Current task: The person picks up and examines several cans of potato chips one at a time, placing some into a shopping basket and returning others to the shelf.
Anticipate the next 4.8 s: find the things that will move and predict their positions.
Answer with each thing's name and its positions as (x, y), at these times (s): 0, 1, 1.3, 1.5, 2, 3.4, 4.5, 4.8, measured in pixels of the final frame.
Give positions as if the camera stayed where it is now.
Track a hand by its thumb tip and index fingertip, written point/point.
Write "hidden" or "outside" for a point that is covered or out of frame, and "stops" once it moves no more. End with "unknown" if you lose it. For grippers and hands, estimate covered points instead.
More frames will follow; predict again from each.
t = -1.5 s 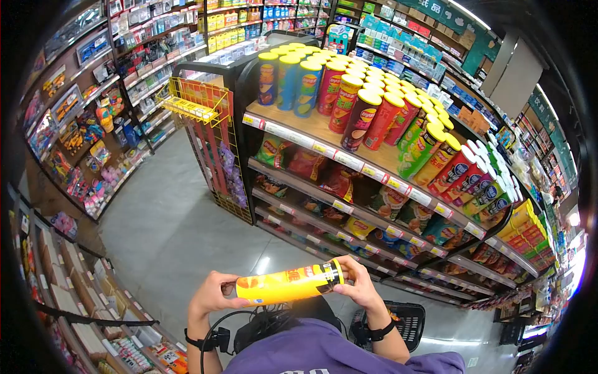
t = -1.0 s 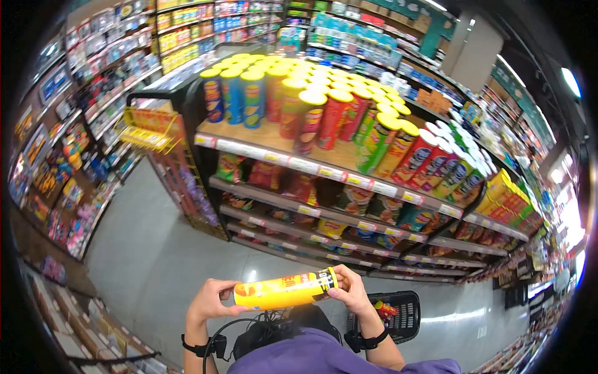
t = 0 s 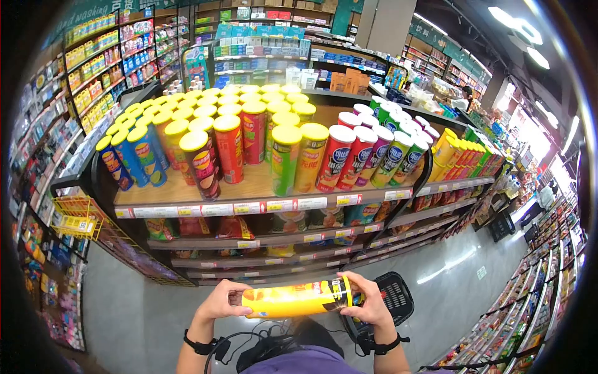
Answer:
yellow Lay's chip can: (297, 298) (391, 123) (375, 94) (363, 89) (339, 93) (310, 125) stops
left hand: (251, 313)/(256, 294) (320, 158)/(318, 133) (322, 149)/(319, 120) (320, 151)/(315, 120) (319, 161)/(317, 123) (308, 155)/(315, 125) (301, 144)/(295, 118) (300, 143)/(296, 118)
right hand: (337, 311)/(342, 274) (437, 133)/(442, 120) (401, 103)/(417, 86) (384, 92)/(397, 74) (352, 88)/(354, 69) (320, 119)/(315, 116) (323, 128)/(315, 114) (317, 126)/(311, 116)

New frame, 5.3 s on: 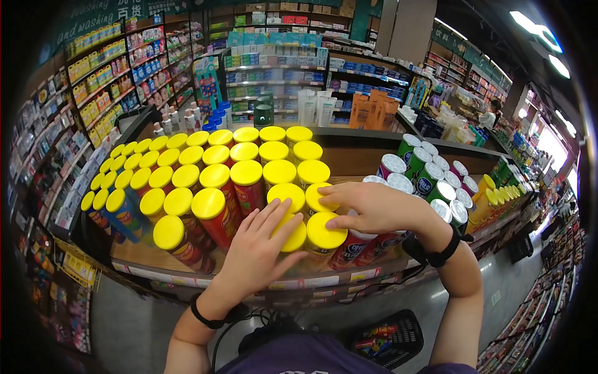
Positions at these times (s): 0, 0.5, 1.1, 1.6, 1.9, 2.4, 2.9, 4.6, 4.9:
red Lay's chip can: (379, 331) (379, 331) (379, 331) (379, 331) (379, 331) (379, 331) (379, 331) hidden (365, 349)
left hand: (301, 255)/(299, 217) (270, 274)/(270, 255) (245, 307)/(243, 297) (231, 363)/(232, 357) outside outside (394, 357)/(390, 356) unknown
right hand: (332, 226)/(326, 201) (410, 279)/(390, 245) (429, 280)/(418, 275) (414, 347)/(407, 346) outside/(413, 372) (430, 373)/(426, 370) (409, 356)/(406, 357) unknown

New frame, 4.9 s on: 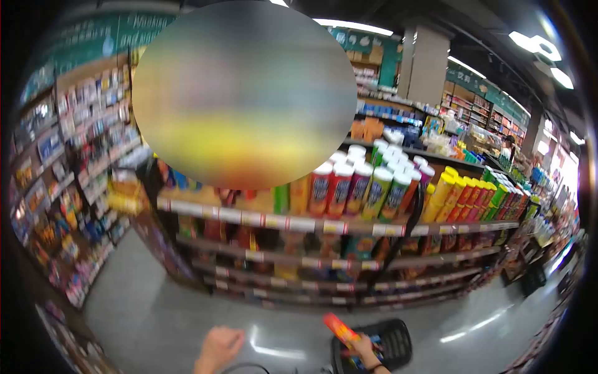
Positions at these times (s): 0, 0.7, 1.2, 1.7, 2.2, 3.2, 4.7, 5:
red Lay's chip can: (342, 330) (245, 360) (208, 353) (211, 359) (212, 358) (260, 276) (297, 237) (299, 240)
left hand: (241, 340)/(241, 336) (194, 368)/(201, 354) outside/(197, 358) outside/(202, 366) outside/(207, 363) (193, 232)/(199, 222) (243, 157)/(247, 150) (241, 157)/(248, 149)
right hand: (344, 341)/(355, 335) (258, 348)/(259, 327) (203, 340)/(207, 318) (199, 362)/(197, 343) (187, 360)/(190, 344) (250, 271)/(251, 259) (290, 234)/(288, 225) (294, 235)/(290, 226)

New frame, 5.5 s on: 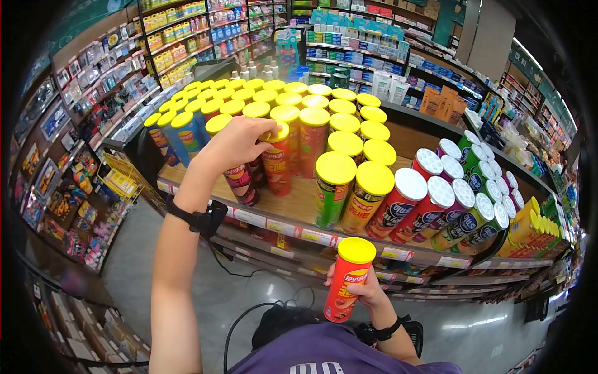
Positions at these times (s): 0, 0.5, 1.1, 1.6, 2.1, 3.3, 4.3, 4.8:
red Lay's chip can: (348, 280) (345, 282) (344, 286) (355, 291) (366, 300) (337, 296) (357, 302) (356, 295)
left hand: (267, 147)/(279, 129) (270, 151)/(281, 132) (271, 152)/(279, 132) (275, 157)/(278, 135) (279, 284)/(281, 277) (308, 337)/(316, 307) (318, 346)/(336, 311) (316, 342)/(330, 303)
right hand: (346, 289)/(337, 258) (343, 293)/(335, 265) (341, 298)/(333, 270) (352, 299)/(348, 271) (366, 304)/(358, 277) (363, 286)/(347, 264) (382, 309)/(373, 271) (378, 301)/(376, 262)

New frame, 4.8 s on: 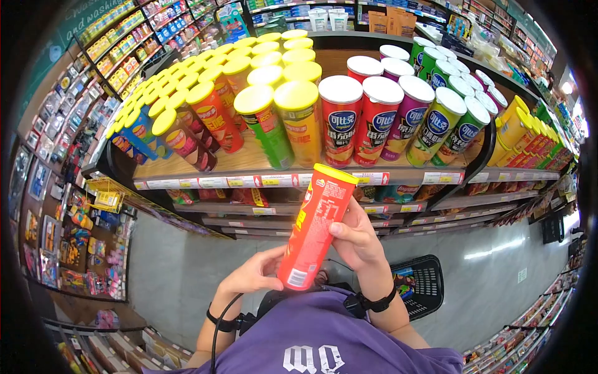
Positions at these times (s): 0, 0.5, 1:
red Lay's chip can: (315, 227) (352, 236) (364, 241)
left hand: (288, 291)/(299, 245) (315, 288)/(329, 250) (332, 302)/(338, 243)
right hand: (332, 228)/(325, 184) (382, 242)/(374, 196) (384, 249)/(380, 209)

